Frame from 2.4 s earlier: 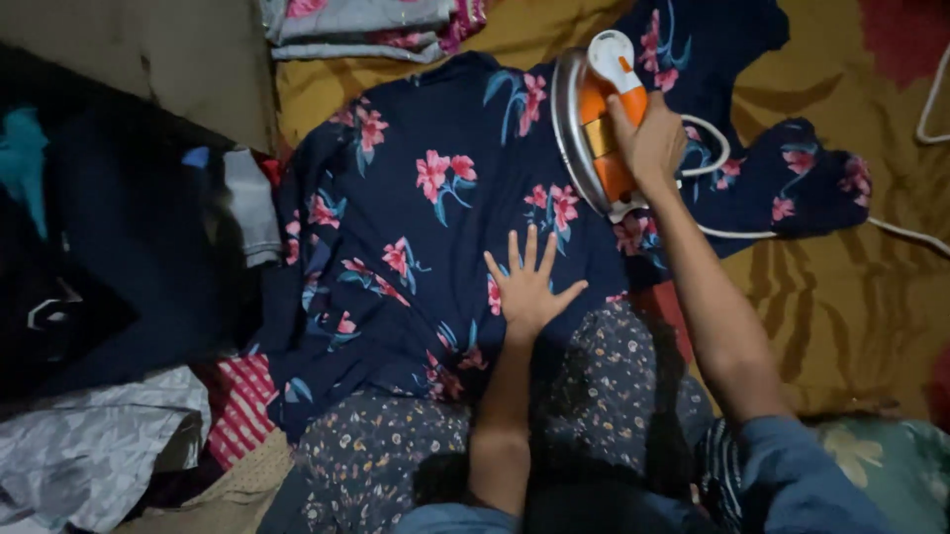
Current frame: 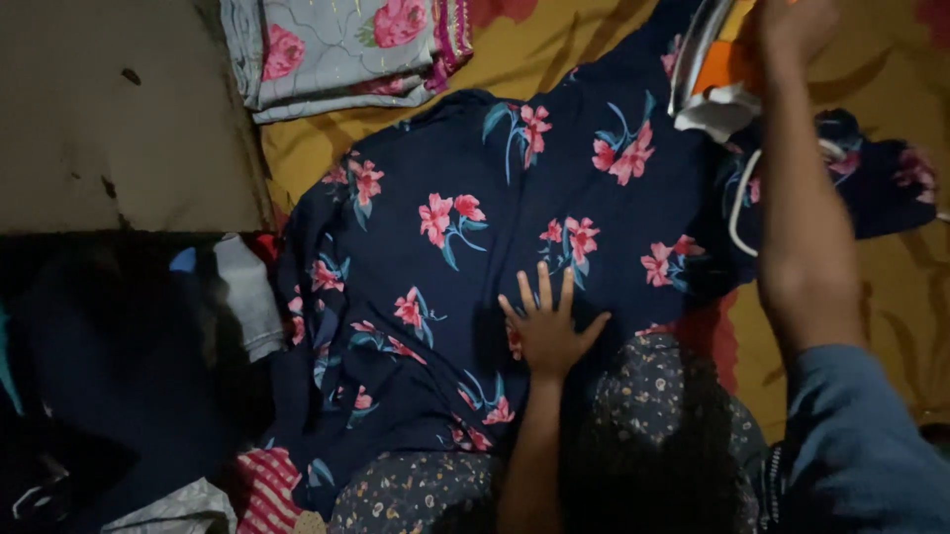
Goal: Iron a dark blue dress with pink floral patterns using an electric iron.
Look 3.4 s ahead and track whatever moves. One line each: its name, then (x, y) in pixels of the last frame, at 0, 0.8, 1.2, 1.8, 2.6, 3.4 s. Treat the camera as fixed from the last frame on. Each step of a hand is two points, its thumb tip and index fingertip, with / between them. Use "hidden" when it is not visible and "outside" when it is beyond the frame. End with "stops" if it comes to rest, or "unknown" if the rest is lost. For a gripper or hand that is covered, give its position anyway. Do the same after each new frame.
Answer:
orange and white electric iron: (724, 56) (676, 88) (693, 68) (561, 161) (516, 229) (517, 242)
left hand: (608, 313)/(567, 270) (613, 312)/(568, 271) (613, 319)/(570, 277) (617, 313)/(577, 267) (614, 312)/(577, 273) (558, 352)/(517, 328)
right hand: outside (697, 36)/(738, 27) (739, 9)/(756, 5) (570, 166)/(581, 127) (519, 240)/(521, 208) (520, 256)/(523, 225)

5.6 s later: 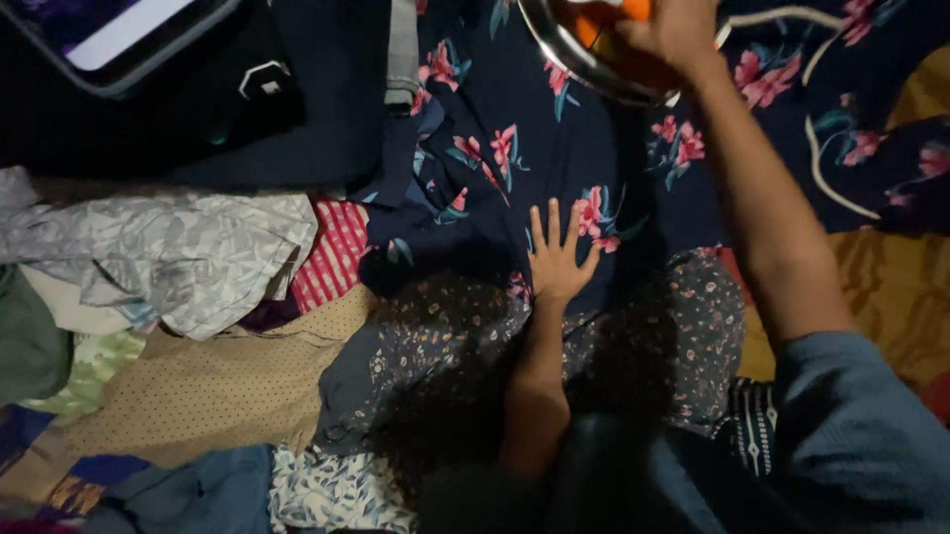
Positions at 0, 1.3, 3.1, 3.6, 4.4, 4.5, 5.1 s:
orange and white electric iron: (612, 36) (589, 107) hidden (609, 131) (615, 174) (616, 172) (620, 135)
left hand: (597, 245)/(575, 205) (591, 248)/(572, 208) (599, 239)/(574, 199) (606, 237)/(558, 194) (586, 238)/(549, 197) (575, 246)/(546, 202) (558, 256)/(559, 199)
right hand: (625, 34)/(647, 1) (539, 80)/(567, 13) unknown

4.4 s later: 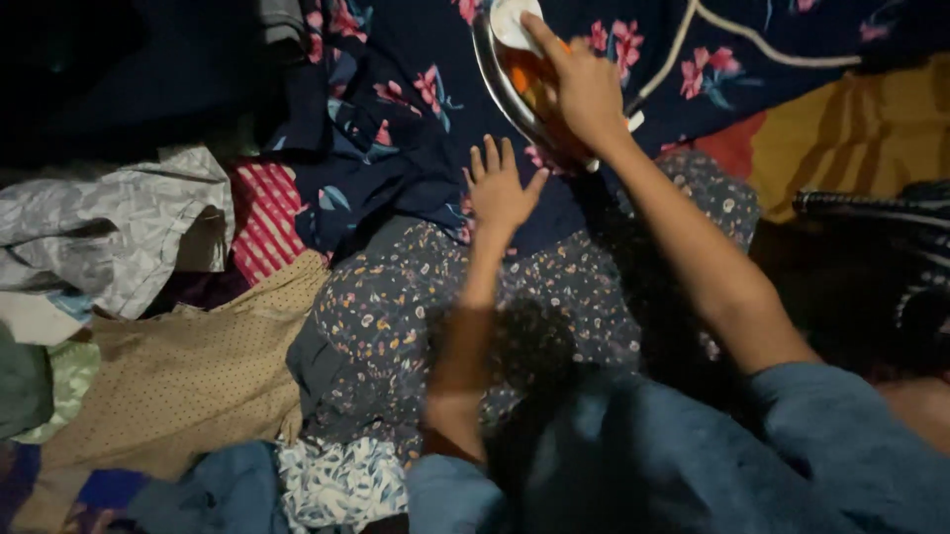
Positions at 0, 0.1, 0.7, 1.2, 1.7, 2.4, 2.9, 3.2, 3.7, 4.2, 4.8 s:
orange and white electric iron: (537, 86) (537, 83) (541, 50) (543, 27) (523, 115) (457, 6) (469, 51) (475, 77) (541, 97) outside outside
left hand: (538, 166)/(491, 136) (531, 178)/(491, 143) (509, 188)/(495, 132) (499, 186)/(483, 133) (495, 185)/(467, 138) (516, 156)/(486, 134) (452, 128)/(423, 109) (467, 148)/(407, 101) (456, 171)/(393, 103) (488, 122)/(431, 61) (506, 172)/(463, 85)

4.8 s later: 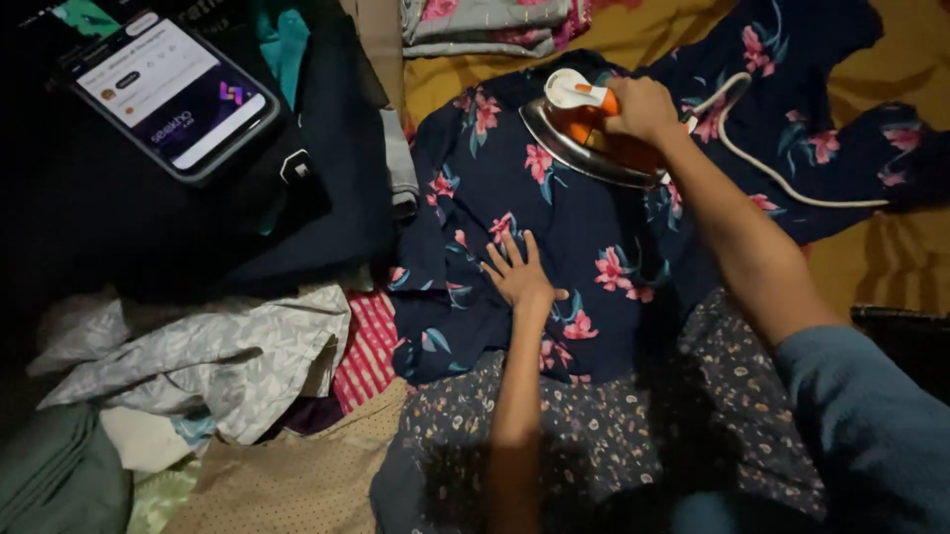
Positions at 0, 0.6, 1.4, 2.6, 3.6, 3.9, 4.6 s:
orange and white electric iron: (598, 133) (607, 215) (585, 174) (628, 232) (624, 122) (629, 135) (636, 230)
left hand: (564, 298)/(524, 230) (564, 291)/(523, 225) (568, 265)/(521, 216) (546, 263)/(520, 218) (563, 275)/(522, 221) (561, 276)/(523, 221) (545, 236)/(521, 209)
right hand: (606, 123)/(610, 98) (623, 208)/(623, 186) (592, 165)/(595, 146) (608, 227)/(636, 211) (604, 108)/(625, 82) (607, 119)/(628, 105) (612, 231)/(636, 204)

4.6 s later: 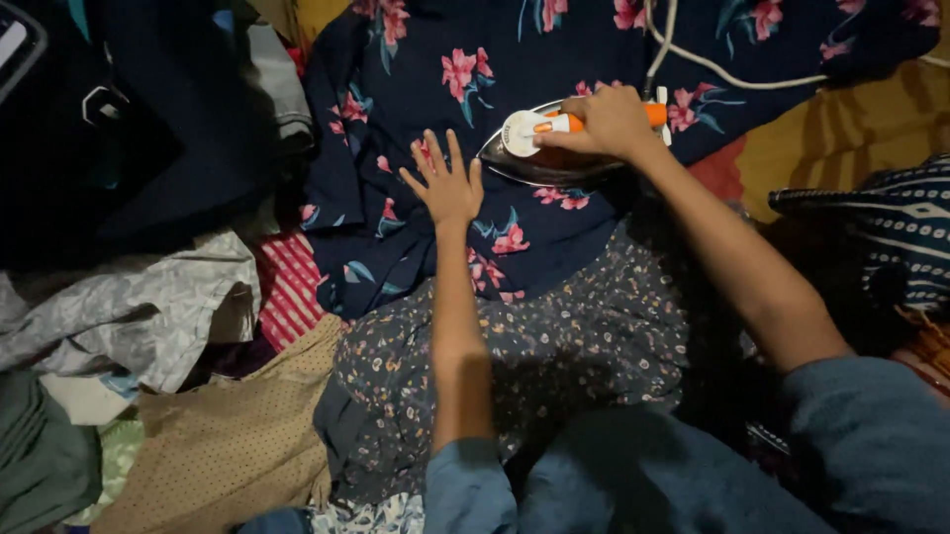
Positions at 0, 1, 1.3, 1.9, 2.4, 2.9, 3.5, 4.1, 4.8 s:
orange and white electric iron: (567, 145) (551, 43) (547, 19) (576, 113) (568, 22) (573, 47) (579, 77) (570, 17) (571, 17)
left hand: (476, 159)/(448, 129) (477, 153)/(444, 124) (479, 149)/(446, 120) (481, 148)/(452, 118) (476, 148)/(446, 120) (475, 145)/(443, 120) (479, 136)/(446, 111) stops

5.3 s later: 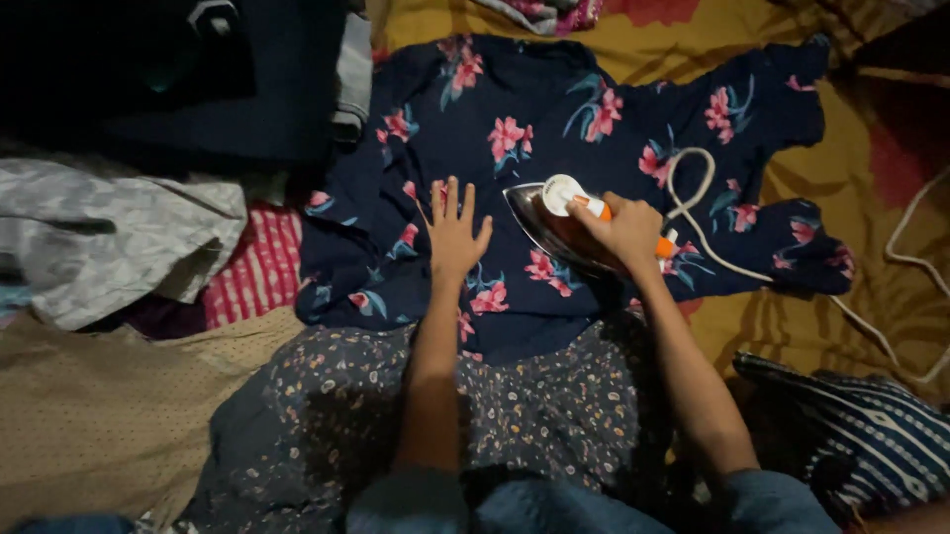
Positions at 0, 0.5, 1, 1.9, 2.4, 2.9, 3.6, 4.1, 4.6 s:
orange and white electric iron: (579, 227) (590, 171) (594, 156) (596, 188) (614, 157) (624, 194) (626, 182) (636, 138) (613, 195)
right hand: (571, 207)/(603, 213) (581, 144)/(610, 148) (583, 127)/(611, 139) (586, 169)/(610, 162) (606, 142)/(633, 138) (633, 199)/(652, 156) (636, 174)/(667, 143) (653, 122)/(685, 88) (621, 188)/(654, 153)

